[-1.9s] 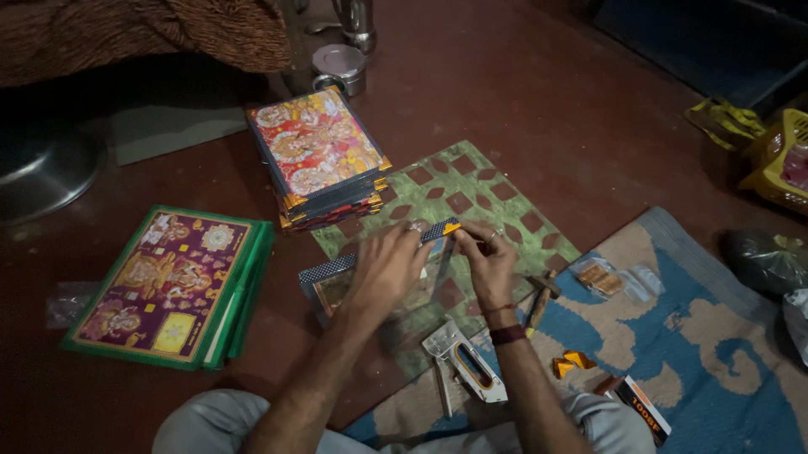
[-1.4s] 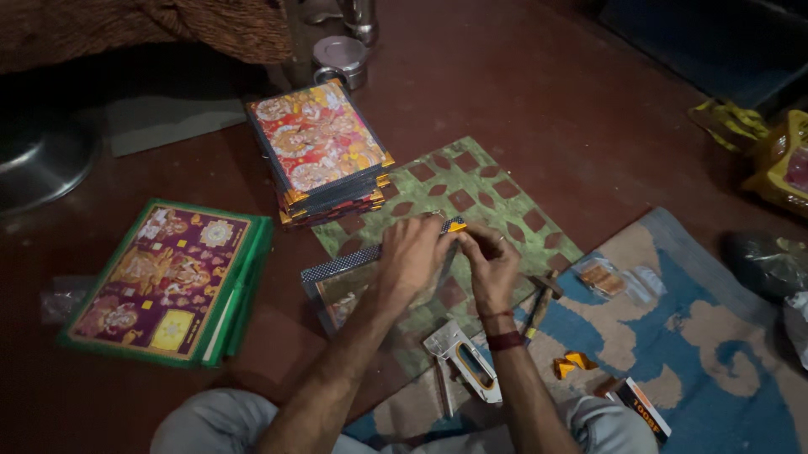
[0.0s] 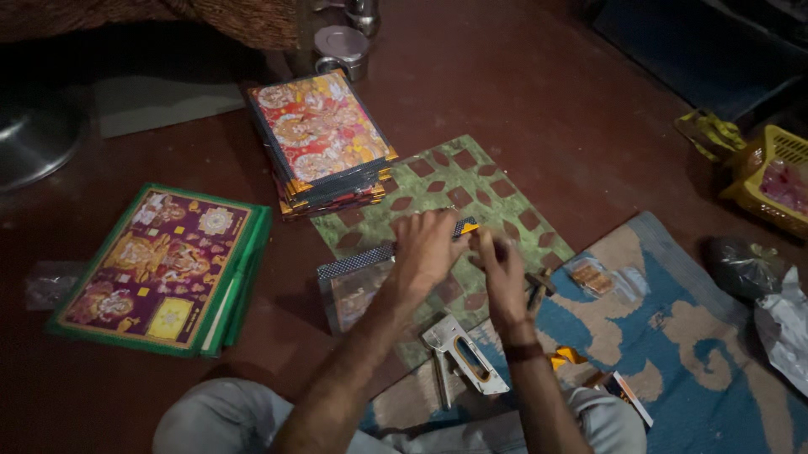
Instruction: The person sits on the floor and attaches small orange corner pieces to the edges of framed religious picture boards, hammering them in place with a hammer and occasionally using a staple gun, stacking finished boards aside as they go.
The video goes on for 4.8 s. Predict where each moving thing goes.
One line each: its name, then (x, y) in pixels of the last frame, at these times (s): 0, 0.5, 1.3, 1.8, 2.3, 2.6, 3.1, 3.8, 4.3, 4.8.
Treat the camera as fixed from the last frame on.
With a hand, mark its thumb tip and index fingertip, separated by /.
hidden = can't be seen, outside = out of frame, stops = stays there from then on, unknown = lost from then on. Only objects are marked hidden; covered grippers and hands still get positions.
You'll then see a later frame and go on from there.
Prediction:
metal staple gun: (465, 356) (459, 354) (499, 278) (494, 269) (487, 267) (490, 257) (508, 319) (461, 345) (466, 352) (466, 352)
wooden-handled hammer: (537, 300) (537, 300) (537, 300) (537, 300) (537, 300) (537, 300) (537, 300) (537, 300) (536, 303) (514, 240)
left hand: (469, 238)/(456, 220) (472, 240)/(459, 225) (474, 242)/(463, 225) (470, 242)/(463, 230) (472, 240)/(464, 232) (466, 238)/(464, 227) (471, 241)/(458, 230) (458, 233)/(459, 220) (458, 237)/(453, 218) (468, 239)/(447, 234)
right hand: (483, 243)/(480, 241) (432, 380)/(459, 352) (520, 262)/(533, 294) (508, 253)/(532, 291) (506, 250)/(534, 279) (504, 253)/(537, 264) (510, 312)/(519, 324) (436, 361)/(455, 351) (520, 298)/(530, 307) (521, 276)/(514, 255)

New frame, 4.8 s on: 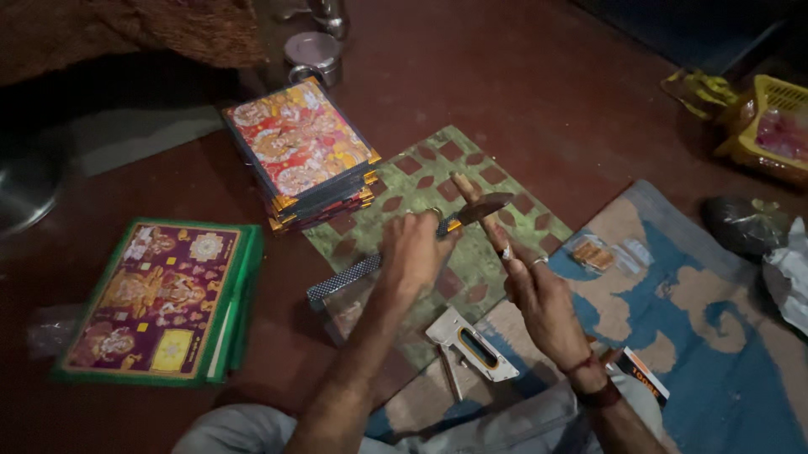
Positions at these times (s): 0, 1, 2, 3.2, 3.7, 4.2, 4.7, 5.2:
green-edged framed picture board: (372, 284) (378, 283) (437, 249) (458, 244) stops
metal staple gun: (470, 348) (470, 348) (462, 345) (422, 322) (419, 322) (437, 304) (479, 330) (468, 347)
wooden-handled hammer: (495, 233) (533, 262) (509, 283) stops
orange corner piece: (453, 226) (456, 227) (384, 263) hidden hidden hidden (410, 281) (408, 284)
left hand: (459, 232)/(438, 230) (465, 233)/(443, 225) (388, 268)/(380, 251) (414, 293)/(406, 269) (415, 292)/(407, 269) (418, 296)/(413, 269) (414, 287)/(405, 266) (412, 290)/(405, 268)
right hand: (516, 264)/(508, 244) (535, 273)/(541, 265) (446, 364)/(463, 344) (452, 311)/(480, 333) (450, 305)/(478, 326) (458, 319)/(476, 302) (485, 319)/(498, 325) (469, 344)/(481, 336)

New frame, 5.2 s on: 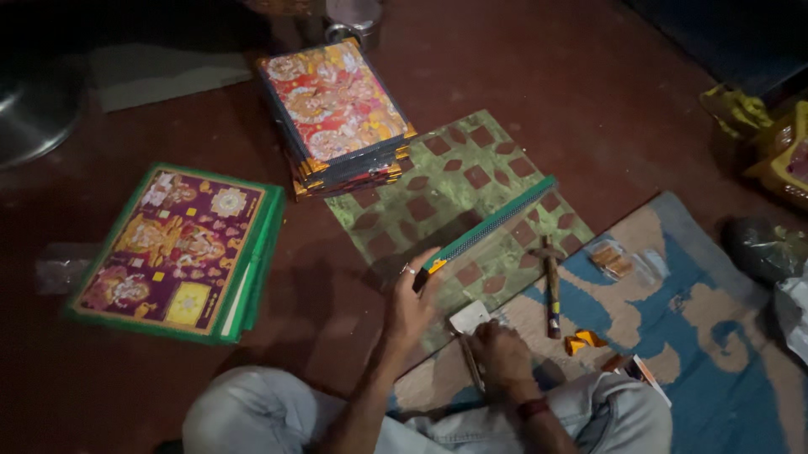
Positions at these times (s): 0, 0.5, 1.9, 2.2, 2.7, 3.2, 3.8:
green-edged framed picture board: (487, 235) (490, 234) (494, 230) (490, 238) (438, 266) (438, 269) (445, 270)
wooden-handled hammer: (552, 286) (563, 278) (466, 268) (576, 263) (600, 292) (615, 292) (615, 292)
orange corner piece: (436, 266) (436, 269) (432, 274) (434, 272) (362, 285) (359, 287) (369, 285)
orange corner piece: (586, 337) (586, 337) (586, 337) (586, 337) (586, 337) (585, 341) (594, 315)
left hand: (440, 272)/(435, 250) (441, 275)/(435, 253) (442, 277)/(432, 260) (438, 278)/(431, 257) (369, 290)/(366, 269) (365, 292)/(366, 274) (381, 287)/(378, 270)
right hand: (478, 333)/(489, 326) (548, 276)/(549, 284) (492, 307)/(492, 287) (555, 291)/(554, 277) (549, 289)/(560, 286) (585, 332)/(583, 328) (597, 320)/(595, 320)

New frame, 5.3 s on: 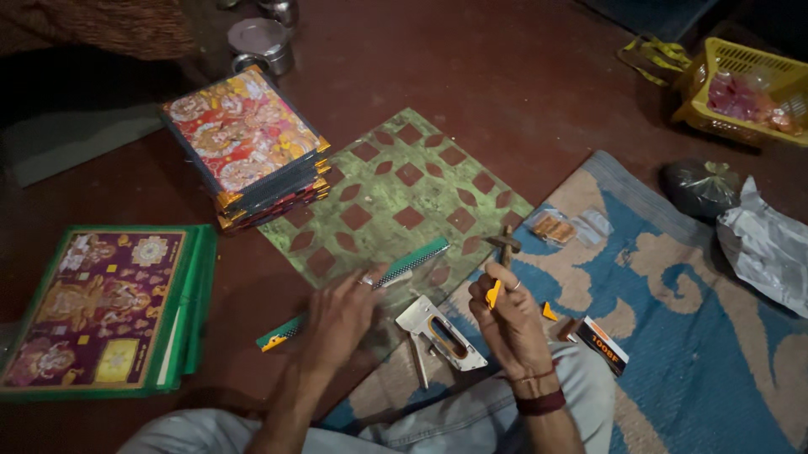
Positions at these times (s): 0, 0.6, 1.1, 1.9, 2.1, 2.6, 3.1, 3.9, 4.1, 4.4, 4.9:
green-edged framed picture board: (360, 293) (356, 296) (355, 296) (356, 296) (356, 294) (356, 294) (353, 297) (346, 297) (347, 297) (348, 303) (348, 305)
orange corner piece: (492, 294) (454, 273) (450, 269) (449, 251) (447, 248) (445, 247) (441, 247) (435, 246) (434, 247) (436, 251) (431, 256)
orange corner piece: (492, 298) (449, 269) stops
left hand: (379, 291)/(383, 266) (377, 294)/(381, 267) (376, 294)/(379, 266) (378, 295)/(377, 269) (378, 296)/(378, 269) (380, 294)/(378, 267) (380, 293)/(380, 267) (431, 261)/(420, 247) (434, 261)/(424, 244) (437, 265)/(429, 254) (439, 267)/(428, 255)
right hand: (503, 291)/(489, 272) (515, 276)/(520, 266) (454, 267)/(457, 262) (455, 257)/(457, 248) (450, 258)/(451, 246) (446, 256)/(447, 240) (434, 261)/(429, 236) (444, 251)/(436, 238) (442, 244)/(433, 246) (440, 253)/(436, 251) (446, 254)/(437, 256)

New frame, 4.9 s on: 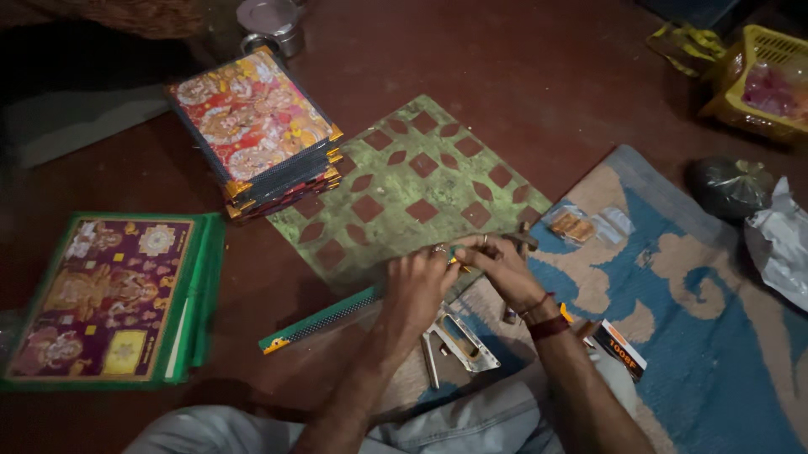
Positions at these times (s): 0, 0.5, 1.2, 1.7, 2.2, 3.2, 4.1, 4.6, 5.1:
metal staple gun: (458, 340) (458, 340) (454, 333) (459, 274) (453, 266) (451, 330) (443, 340) stops
wooden-handled hammer: (519, 267) (519, 267) (519, 267) (519, 267) (519, 267) (519, 267) (522, 264) (494, 230) (465, 234)
orange corner piece: (454, 260) (451, 246) (428, 225) stops
left hand: (457, 266)/(445, 254) (448, 261)/(434, 252) (427, 237)/(412, 233) (430, 235)/(422, 237) (428, 242)/(421, 242) (426, 233)/(412, 234) (425, 240)/(409, 240) stops
right hand: (464, 253)/(454, 254) (472, 258)/(469, 250) (453, 324)/(454, 334) (473, 256)/(498, 281) (455, 240)/(491, 264) (459, 316)/(472, 307) (506, 273)/(533, 273) (508, 261)/(494, 268) (479, 265)/(477, 250)

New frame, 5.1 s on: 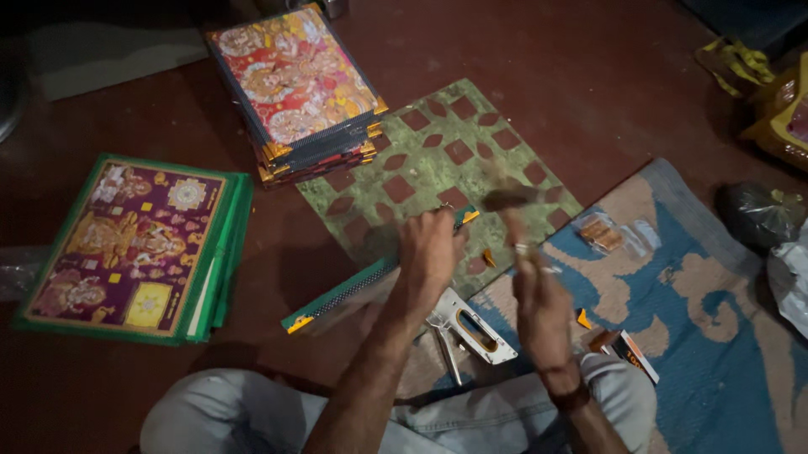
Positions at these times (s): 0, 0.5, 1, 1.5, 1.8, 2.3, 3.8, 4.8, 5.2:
green-edged framed picture board: (376, 277) (380, 276) (381, 279) (425, 235) (447, 199) (452, 191) (463, 186) (450, 187) (448, 189)
metal staple gun: (470, 329) (470, 329) (470, 329) (470, 329) (470, 329) (470, 329) (484, 268) (472, 321) (465, 333)
wooden-handled hammer: (516, 230) (492, 225) (549, 245) (563, 280) (541, 275) (527, 270) (480, 310) (480, 310) (511, 266)
orange corner piece: (470, 216) (473, 214) (470, 217) (425, 170) (397, 198) (410, 226) hidden (416, 223) (413, 228)
left hand: (466, 231)/(450, 226) (468, 226)/(452, 219) (470, 227)/(451, 222) (433, 184)/(418, 178) (404, 204)/(395, 182) (416, 230)/(406, 204) (431, 242)/(424, 208) (423, 231)/(410, 205) (419, 237)/(408, 209)
right hand: (522, 262)/(519, 247) (514, 256)/(515, 248) (551, 279)/(540, 272) (549, 307)/(537, 301) (534, 294)/(539, 285) (487, 304)/(497, 300) (472, 262)/(494, 262) (459, 322)/(475, 313) (493, 293)/(509, 283)

